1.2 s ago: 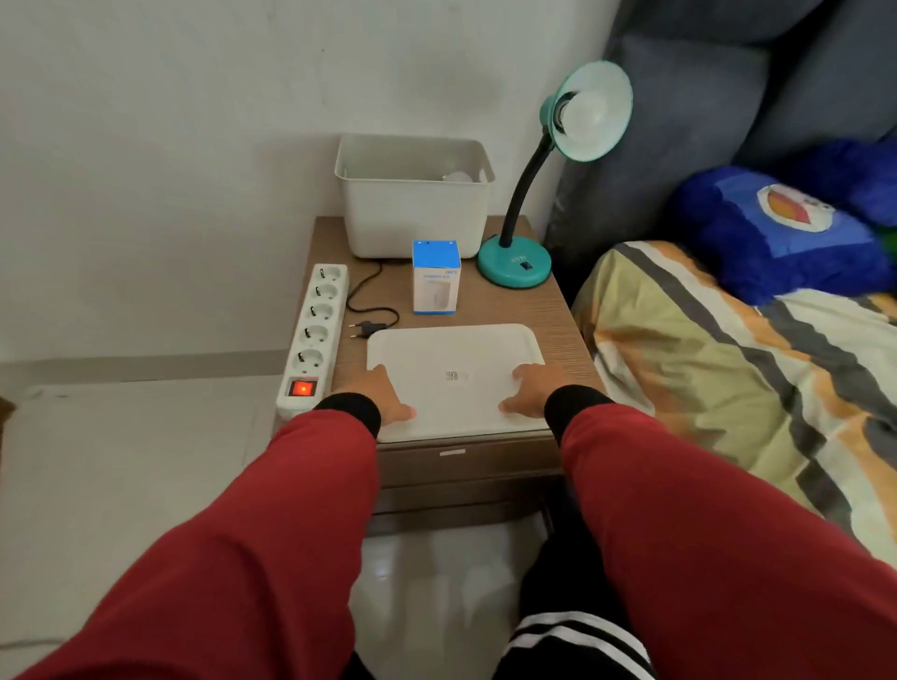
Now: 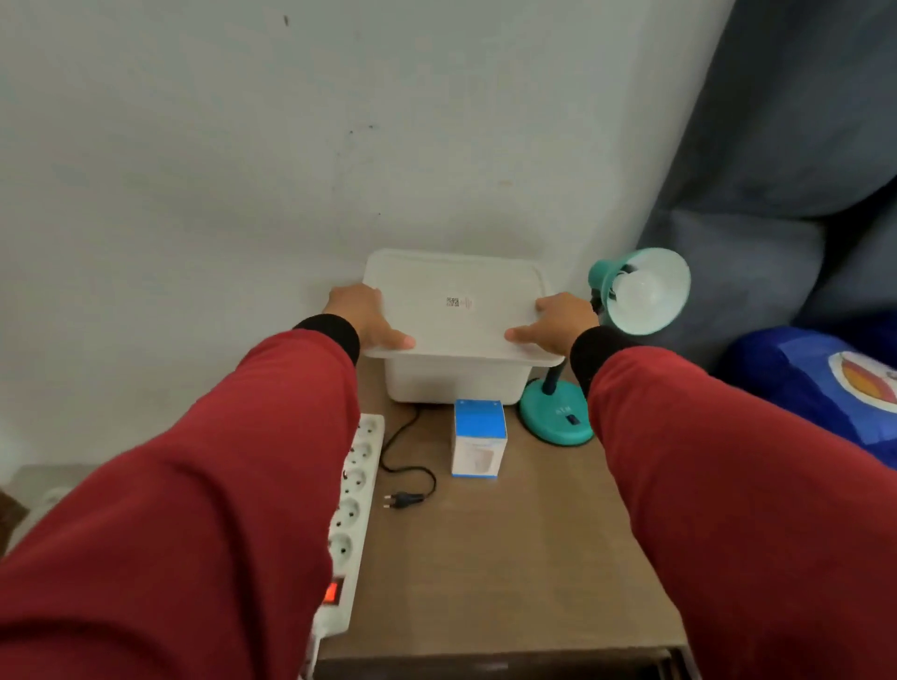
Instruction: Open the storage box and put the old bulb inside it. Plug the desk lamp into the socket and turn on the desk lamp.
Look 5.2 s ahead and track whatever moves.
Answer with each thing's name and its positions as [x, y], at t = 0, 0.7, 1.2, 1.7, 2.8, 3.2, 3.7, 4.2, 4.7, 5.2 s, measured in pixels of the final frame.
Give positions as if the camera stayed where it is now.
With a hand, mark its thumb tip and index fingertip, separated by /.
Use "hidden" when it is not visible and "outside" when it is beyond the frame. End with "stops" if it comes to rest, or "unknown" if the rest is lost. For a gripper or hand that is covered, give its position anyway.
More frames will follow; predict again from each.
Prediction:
black lamp plug with cord: [404, 499] [404, 499] [404, 499] [404, 499] [404, 505] [380, 446] [354, 478] [347, 483] stops
left hand: [417, 336]/[378, 310] [425, 334]/[392, 318] [426, 325]/[395, 315] [414, 319]/[386, 313] [372, 548]/[335, 511] [371, 539]/[327, 500] [369, 542]/[328, 511] [369, 540]/[327, 508] [371, 544]/[333, 521] [370, 544]/[329, 521]
right hand: [502, 330]/[538, 325] [497, 324]/[525, 324] [508, 321]/[527, 327] [509, 323]/[517, 313] [416, 498]/[416, 492] [386, 454]/[384, 429] [356, 467]/[368, 459] [346, 472]/[356, 465] [343, 483]/[345, 478] [336, 485]/[342, 452]

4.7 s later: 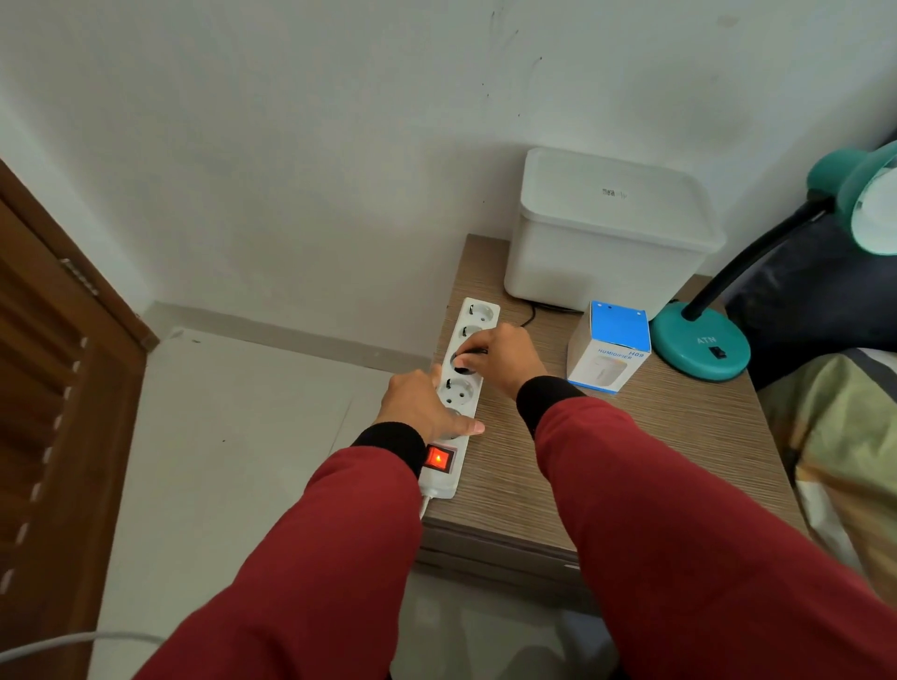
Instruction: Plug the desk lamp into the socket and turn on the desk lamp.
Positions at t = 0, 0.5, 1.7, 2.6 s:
left hand: [483, 425]/[442, 397] [483, 425]/[438, 396] [739, 339]/[708, 314] [680, 361]/[675, 339]
right hand: [459, 361]/[459, 358] [454, 361]/[459, 331] [768, 356]/[764, 325] [724, 380]/[714, 345]

